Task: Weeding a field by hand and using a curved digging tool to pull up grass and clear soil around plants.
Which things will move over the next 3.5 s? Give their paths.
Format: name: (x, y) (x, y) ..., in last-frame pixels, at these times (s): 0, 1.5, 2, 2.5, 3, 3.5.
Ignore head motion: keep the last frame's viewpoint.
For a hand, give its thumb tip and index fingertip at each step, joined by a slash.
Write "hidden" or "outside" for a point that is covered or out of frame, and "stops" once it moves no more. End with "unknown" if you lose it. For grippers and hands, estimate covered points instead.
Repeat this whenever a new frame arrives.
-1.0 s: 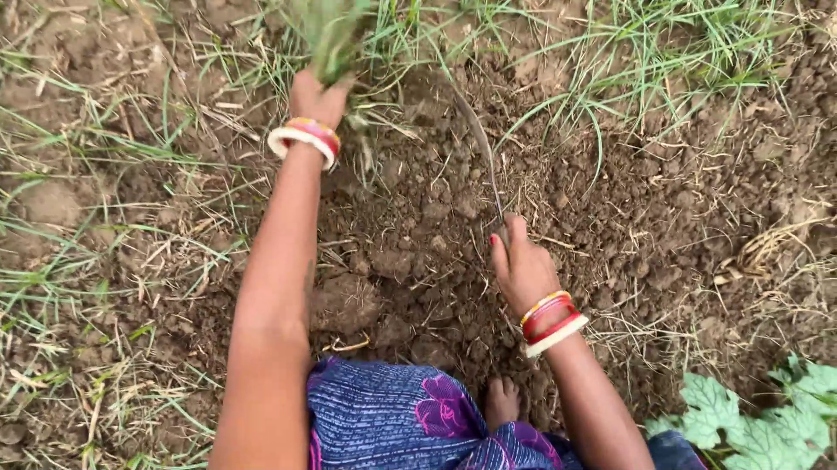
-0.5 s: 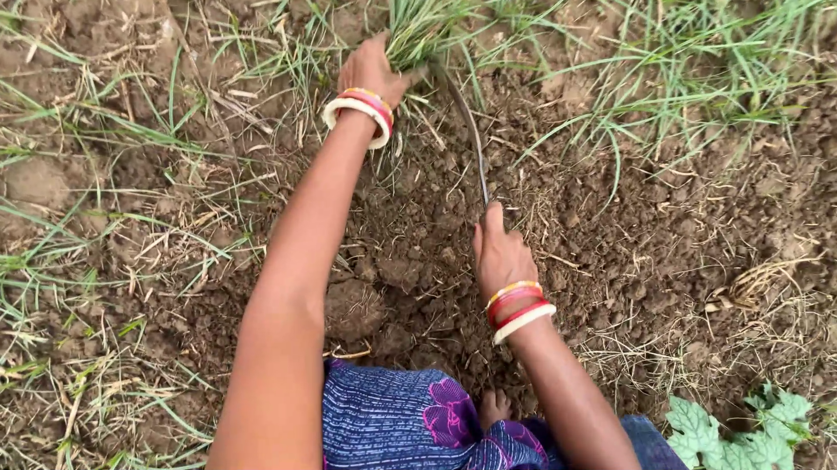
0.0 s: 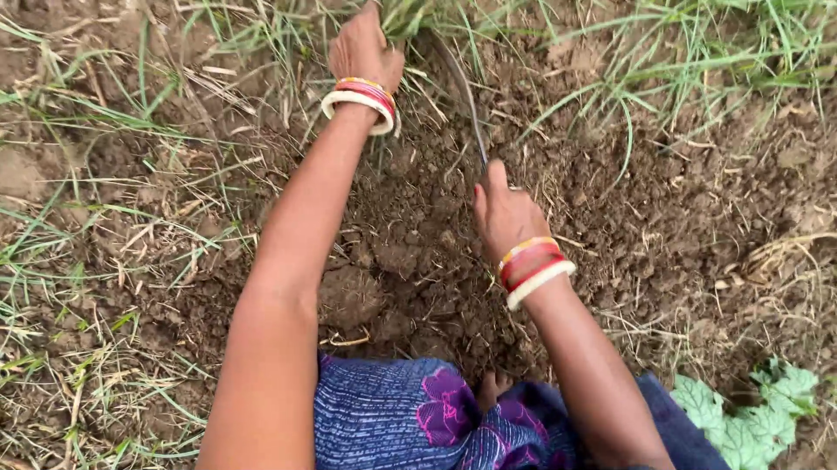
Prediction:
curved metal sickle: (473, 117) (520, 104) (522, 93) (475, 59) (467, 96) (519, 115)
bunch of green grass: (403, 18) outside outside outside outside (373, 8)
left hand: (390, 51)/(373, 17) (351, 12)/outside unknown
right hand: (480, 190)/(493, 185) (522, 200)/(541, 179) (518, 191)/(535, 172) (479, 145)/(488, 144) (479, 171)/(487, 175) (525, 200)/(537, 182)

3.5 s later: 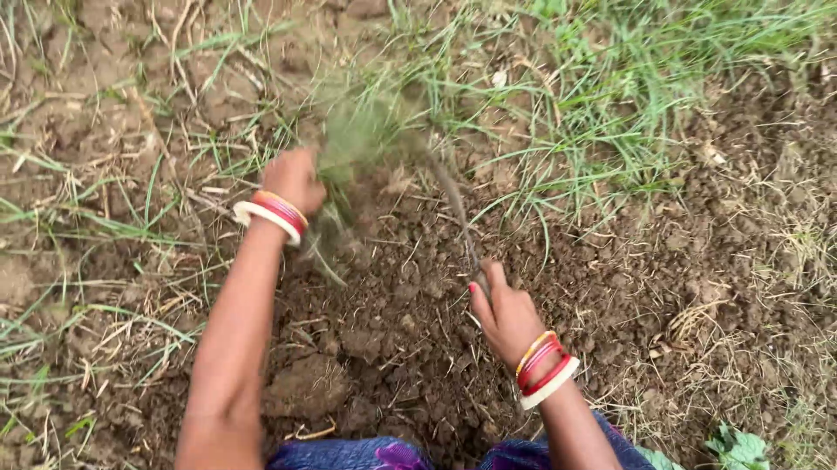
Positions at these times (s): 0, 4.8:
left hand: (320, 178)/(318, 153) (317, 122)/(311, 126)
right hand: (476, 285)/(483, 269) (689, 372)/(708, 357)

